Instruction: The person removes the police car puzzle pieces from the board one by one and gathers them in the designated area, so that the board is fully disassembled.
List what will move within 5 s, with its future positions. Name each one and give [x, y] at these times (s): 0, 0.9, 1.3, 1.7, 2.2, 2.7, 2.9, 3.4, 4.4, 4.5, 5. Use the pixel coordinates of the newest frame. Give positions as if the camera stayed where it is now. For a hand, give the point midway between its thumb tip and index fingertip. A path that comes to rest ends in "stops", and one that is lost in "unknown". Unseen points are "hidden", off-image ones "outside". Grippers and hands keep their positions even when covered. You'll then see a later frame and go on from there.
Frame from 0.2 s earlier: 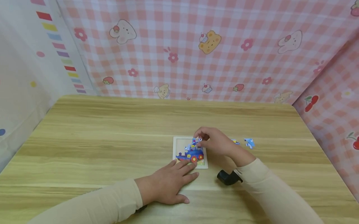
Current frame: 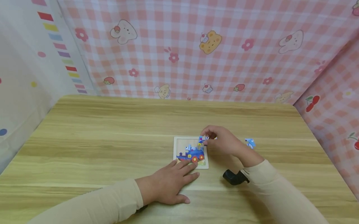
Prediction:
blue puzzle piece with car hood and yellow headlight: [203, 141] [219, 150] [220, 154] stops
right hand: [201, 138] [215, 148] [215, 151] [215, 153] [215, 153] [215, 153] [215, 153] [211, 146] [190, 143] [190, 143] [189, 146]

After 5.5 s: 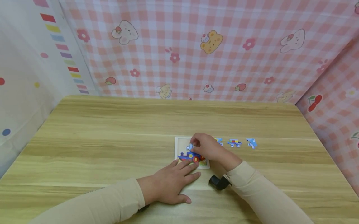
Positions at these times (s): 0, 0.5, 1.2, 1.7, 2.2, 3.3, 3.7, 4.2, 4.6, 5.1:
blue puzzle piece with cartoon eye and yellow badge: [191, 151] [191, 150] [194, 147] [206, 141] [222, 139] [238, 155] stops
right hand: [189, 146] [188, 145] [192, 141] [204, 135] [220, 133] [233, 148] [233, 150] stops

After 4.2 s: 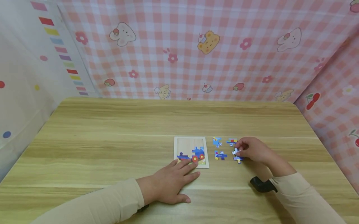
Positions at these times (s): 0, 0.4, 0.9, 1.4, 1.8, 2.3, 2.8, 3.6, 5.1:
light blue puzzle piece with car rear: [199, 151] [199, 151] [199, 151] [199, 151] [199, 151] [199, 151] [199, 151] [199, 150] [222, 141]
right hand: [232, 151] [232, 151] [231, 151] [224, 142] [212, 140] [200, 145] [197, 148] [196, 148] [219, 137]

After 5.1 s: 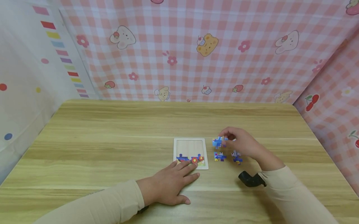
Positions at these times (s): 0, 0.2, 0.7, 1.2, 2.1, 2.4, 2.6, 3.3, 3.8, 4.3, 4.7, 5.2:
light blue puzzle piece with car rear: [221, 142] [229, 142] [246, 149] [253, 155] [255, 157] stops
right hand: [218, 138] [226, 139] [241, 146] [247, 152] [249, 155] [249, 155] [248, 155] [238, 146] [219, 143] [202, 146] [190, 149] [183, 152]

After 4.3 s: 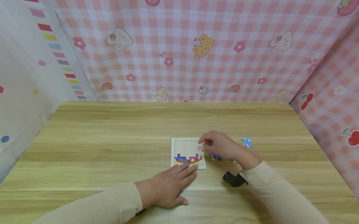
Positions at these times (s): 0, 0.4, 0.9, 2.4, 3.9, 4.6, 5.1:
yellow and blue corner puzzle piece with red bumper: [179, 160] [179, 160] [179, 160] [180, 160] [197, 153] [215, 159] [217, 167]
right hand: [199, 145] [188, 149] [181, 152] [180, 155] [197, 147] [214, 153] [216, 160]

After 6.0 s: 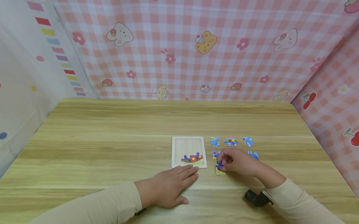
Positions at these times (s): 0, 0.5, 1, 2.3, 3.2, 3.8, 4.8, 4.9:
blue and yellow edge puzzle piece with red tab: [188, 160] [188, 160] [188, 160] [188, 160] [188, 160] [188, 159] [204, 151] [205, 151]
right hand: [217, 164] [216, 164] [216, 164] [197, 151] [187, 156] [187, 156] [202, 146] [203, 146]

